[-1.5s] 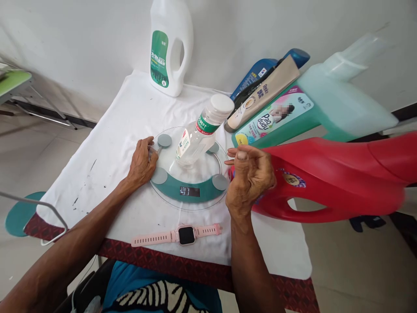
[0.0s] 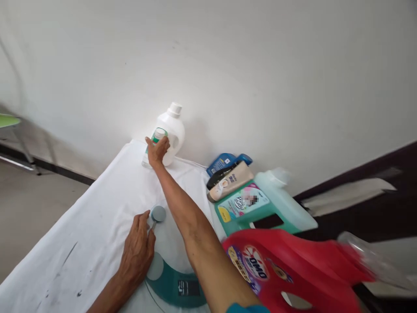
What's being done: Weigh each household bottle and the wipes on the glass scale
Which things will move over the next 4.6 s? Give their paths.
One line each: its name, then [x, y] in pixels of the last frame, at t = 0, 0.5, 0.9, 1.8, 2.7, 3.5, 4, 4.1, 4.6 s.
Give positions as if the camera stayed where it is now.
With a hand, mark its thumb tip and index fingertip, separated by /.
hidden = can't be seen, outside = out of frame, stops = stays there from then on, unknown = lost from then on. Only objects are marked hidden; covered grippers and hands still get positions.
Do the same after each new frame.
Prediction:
small clear bottle with green neck label: [164, 166] [155, 150] stops
red OMO detergent bottle: [290, 270] [290, 270] [290, 270] [315, 269] [222, 209] [221, 209] [221, 214] [219, 216] [190, 174]

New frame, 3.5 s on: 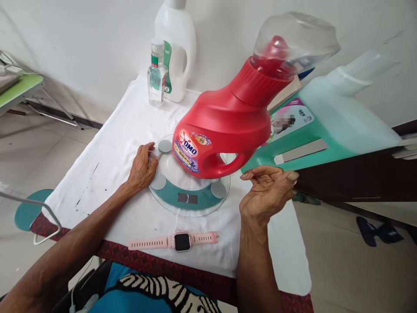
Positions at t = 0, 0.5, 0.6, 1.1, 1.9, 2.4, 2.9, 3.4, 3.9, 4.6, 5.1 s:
red OMO detergent bottle: [225, 129] [222, 134] [219, 135] [184, 88] [147, 74] [151, 76] stops
mint green detergent jug: [323, 122] [323, 122] [323, 122] [323, 122] [323, 122] [323, 122] [328, 140] [300, 143] [231, 114] stops
right hand: [298, 170]/[255, 172] [247, 142]/[231, 152] [242, 138]/[233, 158] [207, 54]/[211, 98] [159, 62]/[168, 74] [346, 136]/outside [342, 137]/[332, 162] [354, 151]/[327, 189] [239, 124]/[243, 153] [344, 173]/[269, 176] [315, 166]/[265, 165]

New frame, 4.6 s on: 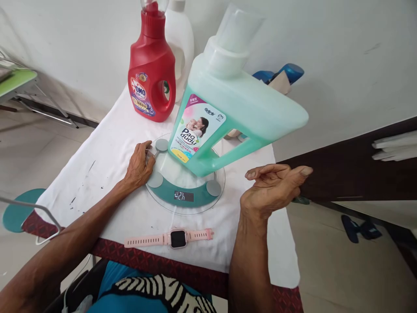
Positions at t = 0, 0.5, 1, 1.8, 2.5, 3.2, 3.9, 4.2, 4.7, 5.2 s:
mint green detergent jug: [225, 117] [225, 117] [225, 127] [130, 73] [124, 84] [125, 80] stops
beige conditioner tube: [280, 83] [280, 83] [280, 83] [280, 83] [280, 83] [258, 101] [209, 135] [206, 139] stops
right hand: [327, 169]/[261, 174] [302, 163]/[257, 163] [229, 129]/[236, 146] [123, 38]/[154, 80] [137, 70]/[147, 85] [259, 95]/[261, 103] [206, 135]/[213, 150] [196, 142]/[204, 150] [272, 167]/[241, 176] [221, 164]/[224, 153]

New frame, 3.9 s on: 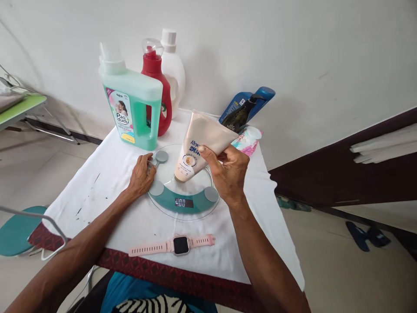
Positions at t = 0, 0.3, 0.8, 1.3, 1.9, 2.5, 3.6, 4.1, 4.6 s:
beige conditioner tube: [202, 145] [200, 148] [200, 147] [200, 147] [212, 99] [179, 92] stops
pack of wet wipes: [248, 141] [248, 141] [248, 141] [248, 141] [248, 141] [248, 141] [248, 140] [197, 162] [183, 167]
right hand: [200, 145]/[207, 157] [192, 151]/[199, 158] [256, 170]/[233, 180] [214, 169]/[217, 161] [201, 109]/[201, 118] [176, 99]/[179, 99] [257, 133]/[258, 138] [203, 167]/[208, 157] [246, 177]/[231, 175]

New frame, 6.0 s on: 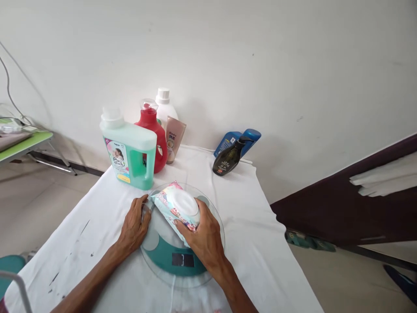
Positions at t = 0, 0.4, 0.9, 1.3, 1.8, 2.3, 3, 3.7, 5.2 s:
pack of wet wipes: [177, 208] [199, 179] [185, 149] [188, 159] stops
dark pump bottle: [229, 158] [229, 158] [229, 158] [225, 159] [233, 163] [191, 195] [178, 157] stops
right hand: [178, 218]/[190, 200] [197, 178]/[207, 173] [179, 151]/[191, 149] [231, 144]/[248, 144] [228, 152]/[233, 149] [181, 192]/[187, 189] [254, 220]/[232, 213] [200, 211]/[210, 192] [227, 144]/[252, 143]

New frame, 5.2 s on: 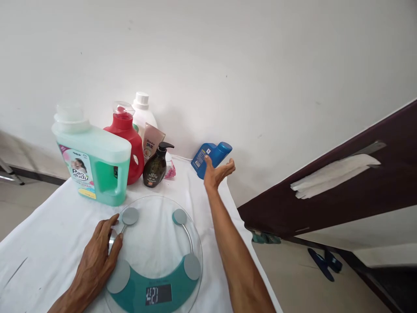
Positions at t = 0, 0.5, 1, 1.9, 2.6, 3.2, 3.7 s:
blue plastic bottle: [209, 158] [209, 166] [194, 208] [178, 210] [178, 210] [174, 215] [106, 204]
left hand: [120, 232]/[120, 217] [119, 233]/[120, 216] [118, 236]/[119, 218] [118, 236]/[120, 218] [118, 236]/[120, 218] [116, 238]/[120, 218] [122, 247]/[122, 222]
right hand: [204, 155]/[225, 155] [209, 160]/[221, 159] [191, 215]/[201, 208] [235, 245]/[216, 241] [217, 250]/[208, 237] [167, 221]/[183, 205] [80, 216]/[109, 192]

